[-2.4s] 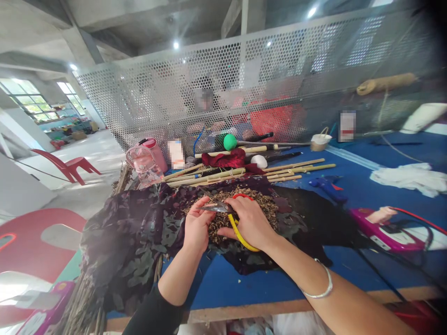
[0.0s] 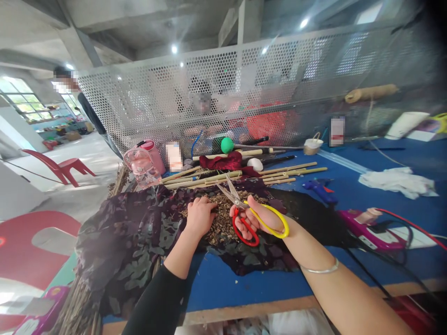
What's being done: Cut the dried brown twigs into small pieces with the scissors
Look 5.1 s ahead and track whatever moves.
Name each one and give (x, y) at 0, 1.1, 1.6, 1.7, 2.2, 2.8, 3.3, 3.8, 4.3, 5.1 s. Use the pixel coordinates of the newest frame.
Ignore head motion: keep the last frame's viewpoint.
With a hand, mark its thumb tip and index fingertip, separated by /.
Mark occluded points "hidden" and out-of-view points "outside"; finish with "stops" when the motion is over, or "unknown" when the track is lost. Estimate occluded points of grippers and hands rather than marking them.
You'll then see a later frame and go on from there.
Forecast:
scissors with red and yellow handles: (243, 207) (238, 210) (240, 211) (239, 209) (230, 214) (228, 213) (228, 216) (227, 216) (242, 208) (233, 214)
left hand: (216, 213)/(219, 207) (212, 208)/(210, 204) (207, 204)/(208, 200) (209, 204)/(207, 198) (212, 206)/(202, 203) (217, 208)/(206, 206) (213, 207)/(204, 208) (210, 207)/(201, 207) (214, 210)/(217, 208) (210, 201)/(211, 207)
right hand: (248, 196)/(231, 214) (242, 206)/(226, 218) (243, 207)/(227, 217) (239, 212)/(226, 213) (222, 232)/(225, 206) (215, 234)/(222, 204) (215, 235)/(222, 207) (216, 228)/(222, 215) (242, 195)/(232, 216) (220, 229)/(224, 207)

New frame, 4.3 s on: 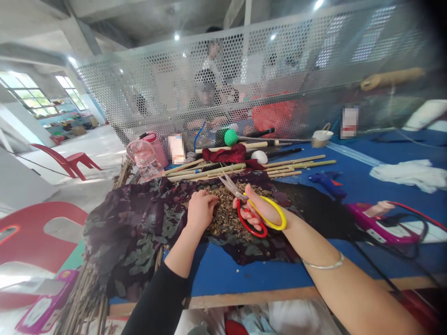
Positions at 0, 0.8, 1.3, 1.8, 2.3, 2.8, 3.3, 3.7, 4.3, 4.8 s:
scissors with red and yellow handles: (244, 199) (235, 205) (229, 205) (229, 206) (230, 209) (231, 207) (244, 198) (246, 195) (248, 195) (249, 194)
small dried brown twig: hidden (211, 195) (216, 202) (216, 203) (216, 203) (215, 199) (228, 204) stops
left hand: (216, 201)/(219, 200) (212, 192)/(213, 198) (218, 197)/(218, 198) (221, 199)/(220, 198) (219, 198)/(219, 199) (216, 197)/(216, 196) (229, 208)/(233, 208) (228, 206)/(232, 207) stops
right hand: (245, 186)/(234, 207) (222, 220)/(226, 198) (215, 223)/(224, 195) (215, 226)/(224, 194) (216, 224)/(223, 201) (220, 223)/(222, 202) (229, 203)/(229, 197) (230, 200)/(231, 194) (230, 202)/(236, 188) (230, 200)/(236, 188)

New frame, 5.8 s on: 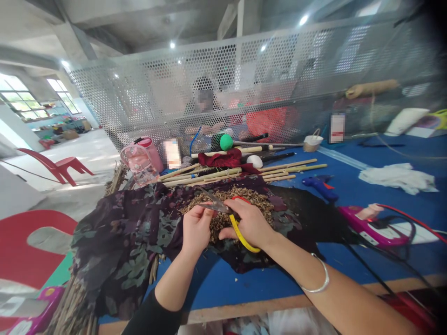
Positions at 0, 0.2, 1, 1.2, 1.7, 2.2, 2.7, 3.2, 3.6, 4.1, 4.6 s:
scissors with red and yellow handles: (230, 213) (229, 213) (225, 214) (224, 213) (226, 214) (226, 215) (239, 201) (242, 199) (243, 198) (242, 201) (245, 201)
small dried brown twig: (212, 208) (211, 208) (209, 205) (209, 203) (211, 206) (209, 206) (217, 203) (226, 208) (225, 207) (227, 210) (229, 211)
left hand: (213, 205)/(215, 207) (211, 205)/(215, 213) (208, 206)/(213, 210) (207, 206)/(212, 211) (210, 208)/(215, 209) (207, 207)/(211, 213) (217, 207)/(220, 202) (225, 215)/(229, 206) (225, 211)/(227, 207) (226, 214)/(229, 212) (226, 214)/(230, 211)
right hand: (218, 235)/(222, 205) (216, 234)/(221, 206) (214, 228)/(218, 209) (214, 231)/(218, 210) (214, 230)/(220, 211) (214, 229)/(220, 216) (226, 209)/(228, 200) (227, 207)/(231, 196) stops

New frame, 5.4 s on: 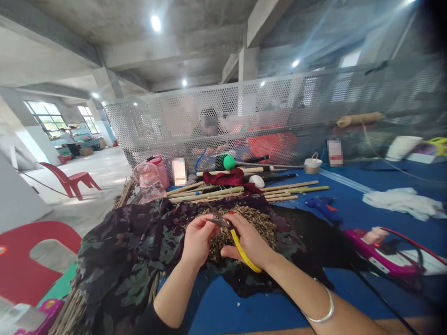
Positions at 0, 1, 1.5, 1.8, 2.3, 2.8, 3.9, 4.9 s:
scissors with red and yellow handles: (231, 228) (232, 233) (230, 235) (234, 230) (265, 200) (267, 199) (247, 216) (227, 233)
small dried brown twig: (214, 221) (217, 232) (218, 229) hidden hidden hidden hidden hidden
left hand: (216, 220)/(214, 221) (221, 232)/(214, 231) (218, 224)/(218, 214) (203, 211)/(206, 215) (243, 242)/(246, 241) (237, 233)/(238, 237) (220, 224)/(220, 235) (213, 223)/(215, 223)
right hand: (220, 253)/(222, 221) (222, 263)/(221, 225) (222, 266)/(220, 230) (223, 247)/(224, 220) (278, 199)/(252, 197) (278, 199)/(253, 198) (239, 227)/(235, 214) (216, 254)/(221, 225)

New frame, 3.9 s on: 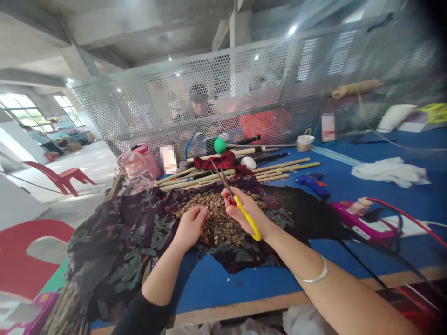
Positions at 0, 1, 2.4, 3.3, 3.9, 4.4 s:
scissors with red and yellow handles: (234, 197) (216, 216) stops
left hand: (208, 208)/(209, 217) (200, 207)/(203, 207) (201, 206)/(203, 213) (201, 205)/(204, 211) (202, 207)/(204, 209) (203, 207)/(203, 213)
right hand: (225, 209)/(222, 197) (205, 237)/(210, 209) (208, 224)/(213, 215) (208, 228)/(211, 210) (208, 232)/(211, 212) (209, 228)/(212, 211)

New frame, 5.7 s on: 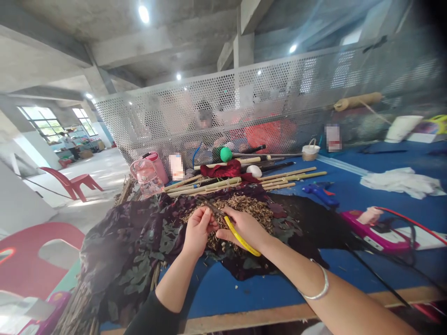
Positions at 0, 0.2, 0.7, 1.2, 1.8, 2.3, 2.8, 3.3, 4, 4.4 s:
scissors with red and yellow handles: (226, 217) (225, 219) (224, 220) (225, 220) (224, 221) (224, 220) (229, 215) (232, 210) (238, 215) (235, 216)
left hand: (211, 210)/(212, 216) (213, 211)/(214, 215) (212, 212)/(211, 213) (211, 213)/(213, 214) (212, 214)/(212, 219) (213, 214)/(210, 221) (217, 223)/(215, 230) (222, 234)/(223, 239) (222, 216)/(223, 220) (224, 217)/(227, 223)
right hand: (217, 231)/(220, 217) (218, 238)/(218, 218) (215, 242)/(217, 213) (215, 239)/(218, 215) (216, 233)/(221, 219) (216, 234)/(224, 223) (221, 227)/(223, 213) (223, 220)/(225, 207) (227, 221)/(225, 208) (227, 222)/(223, 210)

